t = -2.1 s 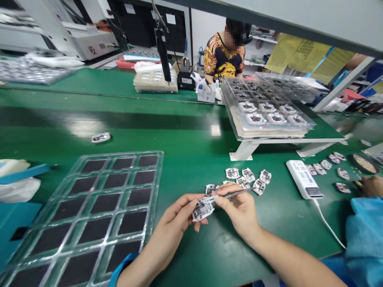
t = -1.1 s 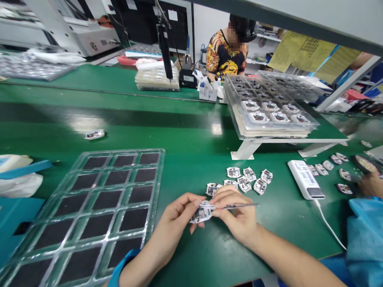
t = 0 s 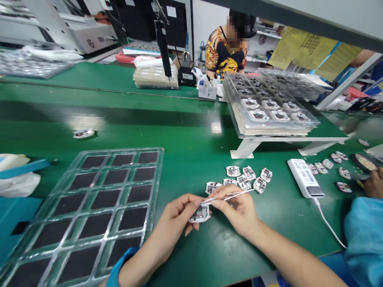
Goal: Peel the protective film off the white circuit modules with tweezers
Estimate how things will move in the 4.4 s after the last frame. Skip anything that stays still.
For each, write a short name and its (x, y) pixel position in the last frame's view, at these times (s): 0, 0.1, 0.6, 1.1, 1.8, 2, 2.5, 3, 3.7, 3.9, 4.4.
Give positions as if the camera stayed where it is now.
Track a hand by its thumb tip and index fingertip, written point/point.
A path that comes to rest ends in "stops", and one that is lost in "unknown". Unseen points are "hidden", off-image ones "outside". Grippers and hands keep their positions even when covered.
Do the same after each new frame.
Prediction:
metal tweezers: (230, 196) (231, 197) (232, 204) (233, 199) (235, 203) (234, 201) (234, 210) (227, 238) (231, 199) (227, 198) (227, 195)
white circuit module: (200, 213) (200, 213) (202, 213) (207, 208) (205, 216) (207, 211) (158, 130) (129, 133) stops
white circuit module: (213, 188) (213, 188) (213, 188) (213, 188) (213, 188) (213, 188) (213, 188) (216, 189) (199, 212) (195, 212) (196, 209)
left hand: (206, 197)/(206, 207) (206, 198)/(206, 208) (206, 198)/(206, 208) (208, 202)/(207, 202) (211, 218)/(207, 200) (211, 214)/(205, 202) (167, 130)/(163, 127) (211, 196)/(218, 184) (209, 216)/(208, 200) (208, 218)/(208, 200) (212, 213)/(207, 198)
right hand: (212, 204)/(215, 202) (212, 202)/(215, 202) (211, 206)/(211, 208) (214, 202)/(214, 203) (216, 203)/(214, 207) (216, 202)/(215, 204) (217, 207)/(214, 209) (202, 246)/(204, 246) (214, 200)/(213, 200) (214, 199)/(213, 199) (214, 198)/(215, 196)

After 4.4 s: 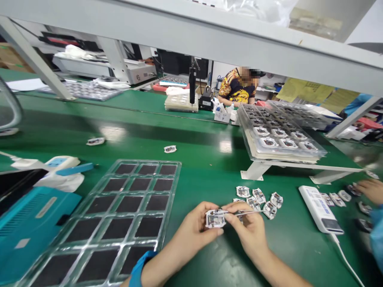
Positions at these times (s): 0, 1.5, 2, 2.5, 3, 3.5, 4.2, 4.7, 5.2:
metal tweezers: (239, 213) (246, 207) (244, 207) (245, 206) (243, 209) (242, 214) (243, 207) (240, 209) (245, 210)
white circuit module: (215, 219) (223, 216) (223, 215) (223, 216) (224, 215) (221, 214) (225, 215) (218, 219) (218, 220)
left hand: (224, 230)/(219, 214) (224, 217)/(217, 213) (222, 221)/(216, 215) (222, 222)/(219, 214) (221, 216)/(219, 212) (218, 211)/(218, 211) (220, 214)/(223, 212) (221, 223)/(223, 215) (221, 221)/(225, 214)
right hand: (226, 214)/(228, 213) (233, 207)/(233, 208) (229, 208)/(231, 209) (230, 206)/(233, 208) (229, 210)/(231, 211) (228, 214)/(229, 213) (227, 208)/(229, 208) (227, 210)/(229, 211) (227, 212)/(229, 214)

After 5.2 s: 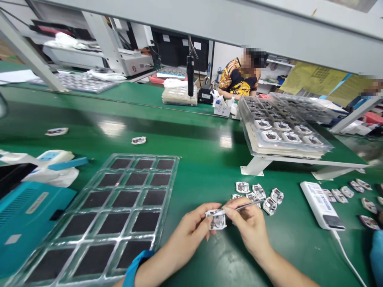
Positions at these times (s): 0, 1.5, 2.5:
metal tweezers: (244, 206) (247, 217) (242, 216)
left hand: (219, 218)/(223, 210) (216, 210)/(218, 218) (219, 209)/(218, 219)
right hand: (226, 208)/(228, 210) (227, 217)/(228, 219) (224, 217)/(225, 219)

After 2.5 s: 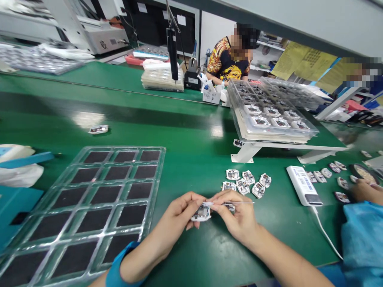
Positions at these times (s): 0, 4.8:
white circuit module: (201, 212) (130, 136)
left hand: (207, 198)/(207, 207) (123, 237)/(115, 205)

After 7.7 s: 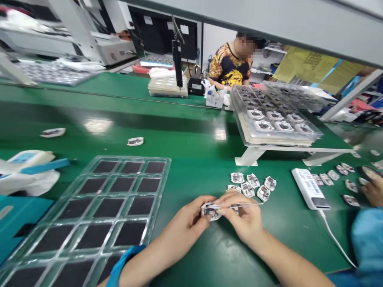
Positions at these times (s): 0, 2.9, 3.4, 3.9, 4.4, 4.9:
metal tweezers: (239, 205) (262, 159) (316, 115) (275, 150) (230, 188) (228, 193)
white circuit module: (211, 211) hidden hidden (192, 195) (200, 201) (203, 207)
clear plastic tray with black squares: (103, 217) (176, 144) (270, 105) (271, 105) stops
right hand: (218, 208)/(219, 208) (250, 153)/(247, 136) (302, 106)/(314, 107) unknown

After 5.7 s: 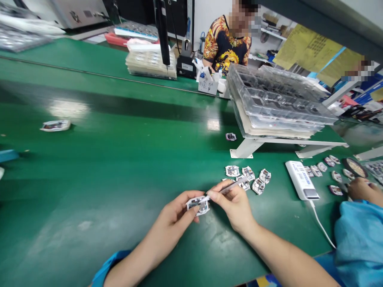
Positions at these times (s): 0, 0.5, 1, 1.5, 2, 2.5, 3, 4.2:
left hand: (204, 206)/(207, 199) (205, 205)/(209, 200) (203, 203)/(204, 196) (203, 199)/(203, 198) (198, 198)/(204, 198) (201, 203)/(206, 199) (203, 208)/(207, 201) (198, 198)/(203, 201)
right hand: (208, 193)/(214, 192) (209, 192)/(214, 193) (209, 195)/(214, 194) (207, 198)/(211, 198) (205, 200)/(210, 198) (206, 196)/(210, 195) stops

